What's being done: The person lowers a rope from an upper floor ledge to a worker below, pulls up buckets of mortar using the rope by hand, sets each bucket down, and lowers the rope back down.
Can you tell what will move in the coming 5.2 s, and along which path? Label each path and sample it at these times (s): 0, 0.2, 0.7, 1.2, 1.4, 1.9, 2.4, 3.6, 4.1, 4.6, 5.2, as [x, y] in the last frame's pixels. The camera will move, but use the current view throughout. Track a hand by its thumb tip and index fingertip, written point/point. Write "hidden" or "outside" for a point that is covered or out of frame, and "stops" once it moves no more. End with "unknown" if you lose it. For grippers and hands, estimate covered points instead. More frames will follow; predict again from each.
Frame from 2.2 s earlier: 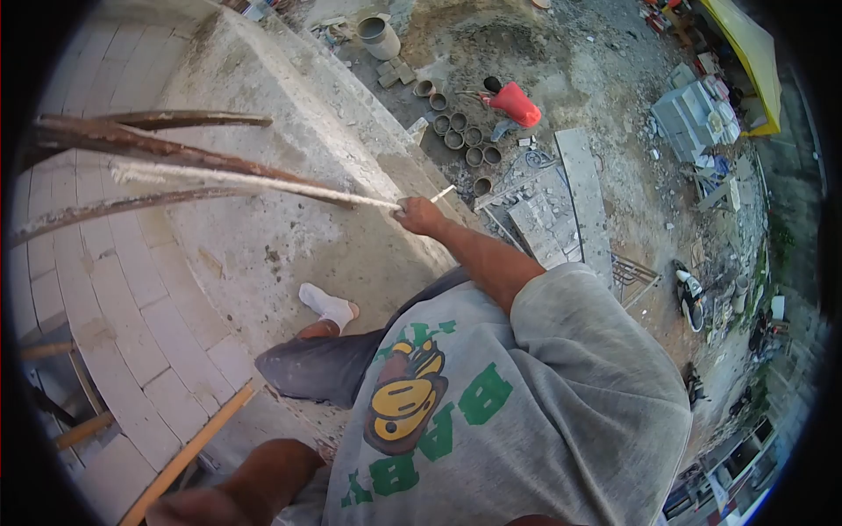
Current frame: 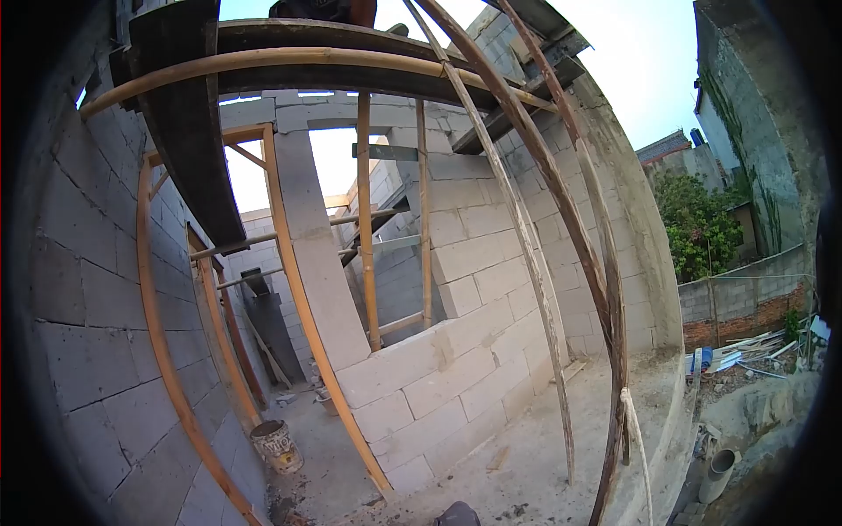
white rope: hidden hidden hidden [632, 474] [619, 482] [595, 492] [608, 481] hidden hidden [625, 459] [637, 481]

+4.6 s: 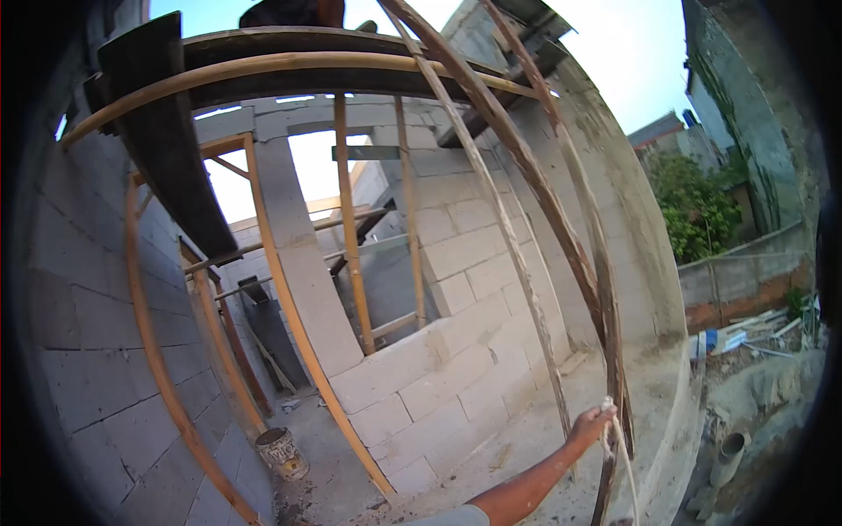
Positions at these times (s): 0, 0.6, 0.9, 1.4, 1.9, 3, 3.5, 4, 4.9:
white rope: [625, 460] [638, 482] [638, 482] [638, 482] [638, 482] [638, 482] [638, 482] [638, 482] [648, 500]
left hand: [612, 408]/[610, 420] outside outside outside outside outside outside outside outside
right hand: [612, 522]/[617, 522] outside unknown

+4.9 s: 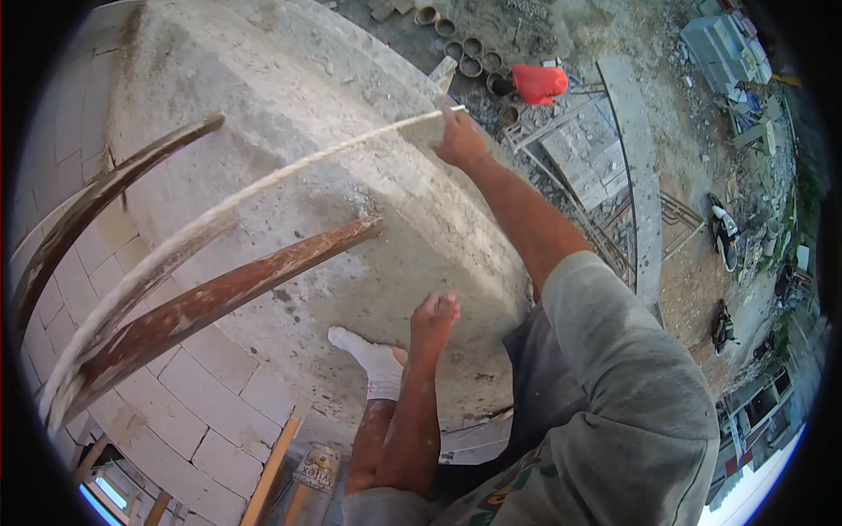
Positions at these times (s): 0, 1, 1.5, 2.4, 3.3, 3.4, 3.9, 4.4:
white rope: [276, 176] [454, 208] [441, 298] [511, 210] [584, 226] [557, 233] [472, 316] [630, 214]
bucket of mortar: hidden hidden hidden [571, 105] [629, 138] [635, 141] [565, 129] [584, 143]
left hand: [450, 297]/[453, 299] [500, 177]/[491, 153] [439, 190]/[469, 226] [498, 176]/[499, 174] [570, 179]/[563, 159] [538, 192]/[538, 184] [448, 367]/[487, 398] [554, 200]/[545, 173]
right hand: [435, 145]/[449, 116] [466, 209]/[466, 197] [522, 223]/[542, 180] [477, 292]/[482, 270] [549, 343]/[542, 329] [552, 442]/[544, 400] [492, 173]/[495, 173] [610, 153]/[573, 166]

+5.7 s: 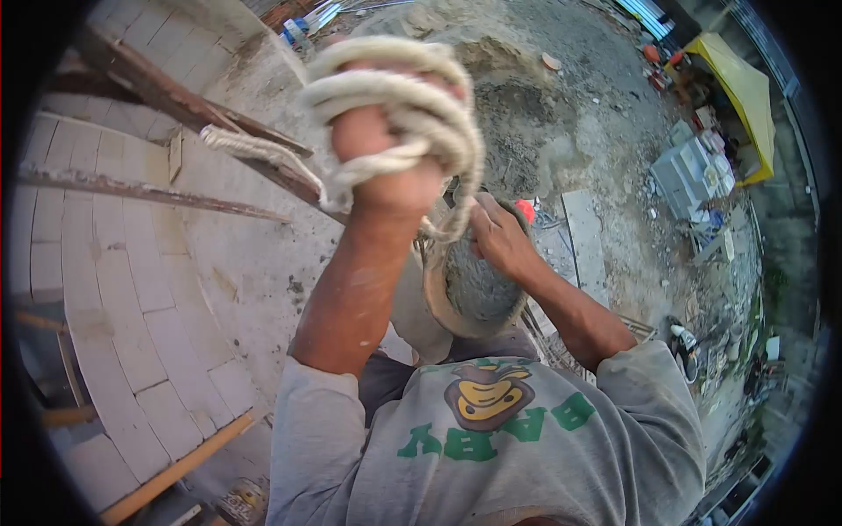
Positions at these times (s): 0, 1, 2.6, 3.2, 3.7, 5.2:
white rope: [401, 105] [165, 406] hidden [181, 353] [465, 247] [448, 238]
bucket of mortar: [476, 274] [212, 344] hidden hidden hidden hidden
left hand: [331, 78]/[391, 61] [113, 370]/[124, 366] unknown
right hand: [471, 207]/[470, 208] [156, 300]/[192, 277] unknown

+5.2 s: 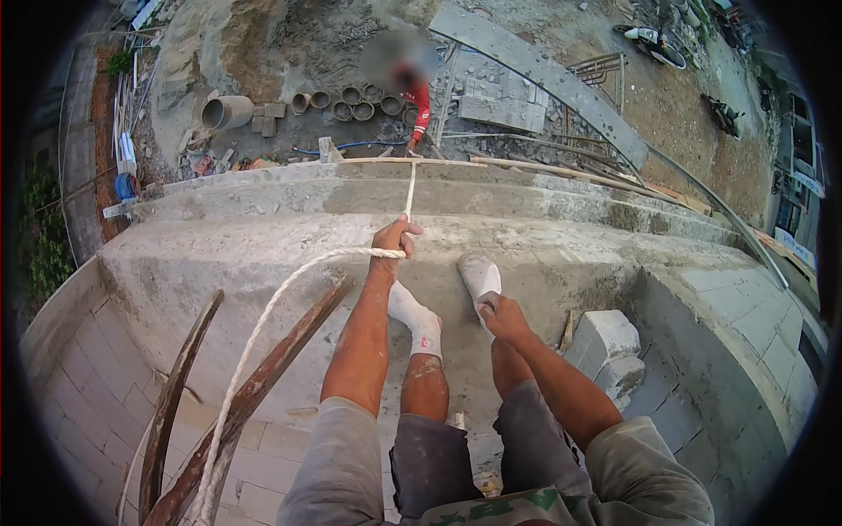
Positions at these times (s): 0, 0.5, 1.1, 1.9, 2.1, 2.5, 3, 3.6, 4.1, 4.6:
white rope: [375, 252] [377, 261] [368, 266] [386, 269] [377, 258] [372, 262] [364, 268] [382, 408] [359, 307] [358, 435]
bucket of mortar: hidden hidden hidden hidden hidden hidden hidden hidden [388, 140] [371, 224]
left hand: [402, 217]/[417, 234] [386, 219]/[401, 248] [372, 228]/[394, 250] [387, 238]/[397, 242] [391, 242]/[385, 227] unknown
right hand: [482, 308]/[483, 302] [481, 302]/[482, 298] [448, 270]/[450, 266] [403, 268]/[411, 232] [432, 271]/[436, 251] unknown

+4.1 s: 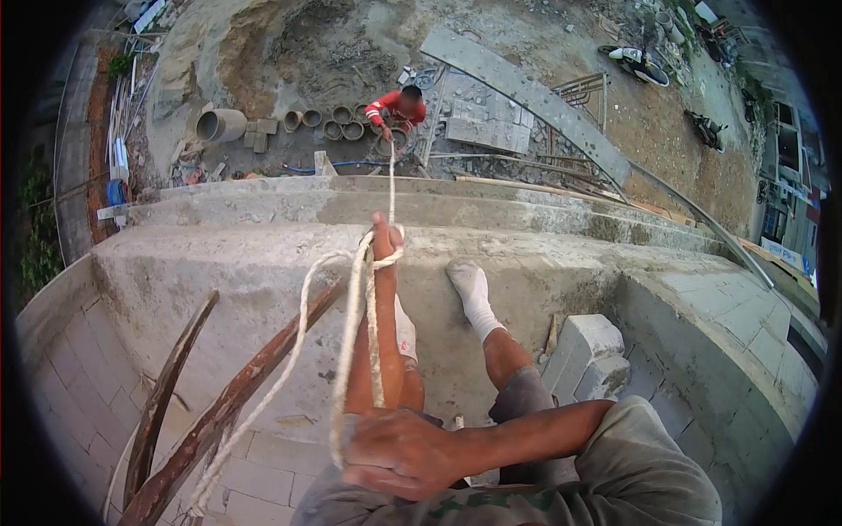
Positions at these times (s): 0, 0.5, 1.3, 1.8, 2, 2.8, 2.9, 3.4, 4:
white rope: [362, 283] [363, 384] outside hidden hidden hidden hidden outside outside
bucket of mortar: [391, 142] [385, 191] outside outside outside outside outside outside outside

